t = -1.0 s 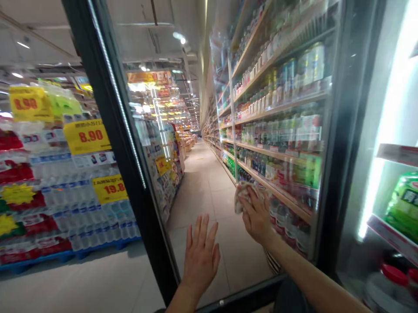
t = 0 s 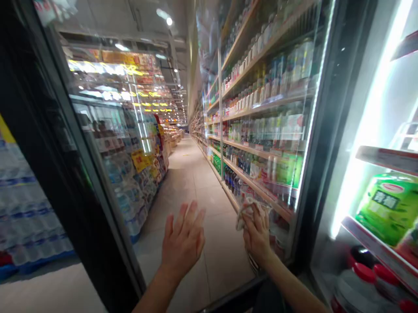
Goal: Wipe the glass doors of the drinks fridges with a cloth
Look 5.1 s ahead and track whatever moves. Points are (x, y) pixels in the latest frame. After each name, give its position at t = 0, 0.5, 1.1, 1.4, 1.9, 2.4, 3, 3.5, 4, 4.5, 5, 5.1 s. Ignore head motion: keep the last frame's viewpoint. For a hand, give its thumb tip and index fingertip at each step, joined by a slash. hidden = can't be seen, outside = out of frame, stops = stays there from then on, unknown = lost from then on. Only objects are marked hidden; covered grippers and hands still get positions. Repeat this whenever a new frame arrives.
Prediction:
crumpled beige cleaning cloth: (251, 215) (269, 192) (285, 175) (297, 156) (274, 141) (259, 150) (303, 118) (250, 124) (260, 120) (223, 122) (203, 110) (225, 87)
left hand: (202, 228)/(205, 209) (204, 228)/(204, 210) (204, 229)/(204, 211) (204, 228)/(204, 212) (186, 172)/(180, 145) (183, 172)/(179, 147) (181, 173)/(179, 149) (177, 174)/(178, 150) (157, 174)/(156, 149) (138, 183)/(133, 158) (143, 148)/(129, 115) (144, 148)/(131, 115)
right hand: (248, 219)/(241, 205) (260, 202)/(262, 188) (276, 188)/(285, 173) (285, 174)/(295, 158) (268, 156)/(273, 136) (258, 160)/(254, 142) (288, 128)/(297, 113) (256, 135)/(251, 118) (247, 142)/(245, 122) (216, 149)/(211, 127) (205, 126)/(196, 102) (215, 112)/(212, 86)

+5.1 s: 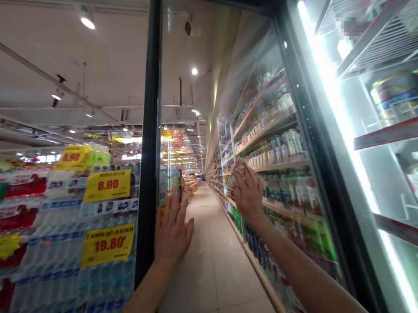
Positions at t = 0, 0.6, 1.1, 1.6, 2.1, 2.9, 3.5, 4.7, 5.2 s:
crumpled beige cleaning cloth: (240, 175) (250, 185) (254, 191) (237, 166) (193, 189) (240, 191) (276, 193) (272, 187) (243, 201)
left hand: (189, 218)/(187, 198) (190, 219)/(186, 199) (190, 218)/(187, 199) (191, 218)/(188, 198) (169, 234)/(162, 211) (194, 215)/(192, 195) stops
right hand: (235, 190)/(232, 175) (252, 195)/(245, 182) (255, 199)/(247, 187) (232, 183)/(229, 168) (193, 211)/(184, 197) (239, 211)/(232, 197) (268, 210)/(264, 194) (267, 202)/(268, 186) (252, 205)/(246, 192)

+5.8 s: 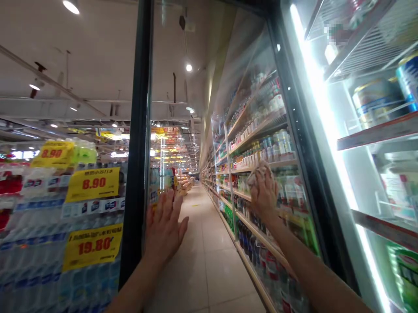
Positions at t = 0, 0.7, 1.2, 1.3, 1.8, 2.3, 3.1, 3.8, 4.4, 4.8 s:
crumpled beige cleaning cloth: (261, 177) (251, 182) (264, 191) (278, 198) (232, 196) (249, 171) (252, 157) (226, 167) (198, 157) (189, 169)
left hand: (184, 216)/(182, 196) (199, 205)/(198, 186) (200, 206)/(199, 187) (200, 208)/(199, 187) (199, 208)/(198, 188) (197, 208)/(197, 189) (203, 206)/(202, 187) (233, 173)/(232, 161) (218, 171)/(216, 155) (207, 185)/(206, 167)
right hand: (251, 190)/(251, 175) (251, 194)/(245, 182) (258, 207)/(257, 192) (268, 212)/(271, 196) (235, 204)/(228, 191) (252, 181)/(246, 168) (247, 165)/(247, 153) (252, 181)/(256, 165) (248, 185)/(254, 168) (248, 184)/(253, 168)

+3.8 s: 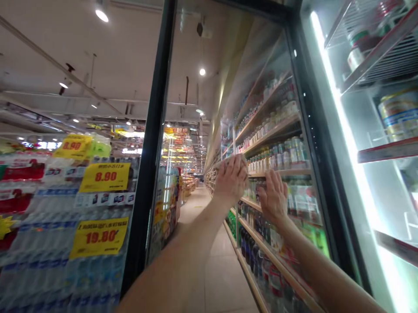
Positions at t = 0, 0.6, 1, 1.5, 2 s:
crumpled beige cleaning cloth: (235, 170) (208, 158) (198, 169) (210, 198) (210, 208)
left hand: (242, 176)/(242, 164) (227, 173)/(226, 157) (215, 186)/(215, 168) (219, 209)/(224, 191) (222, 220)/(228, 203)

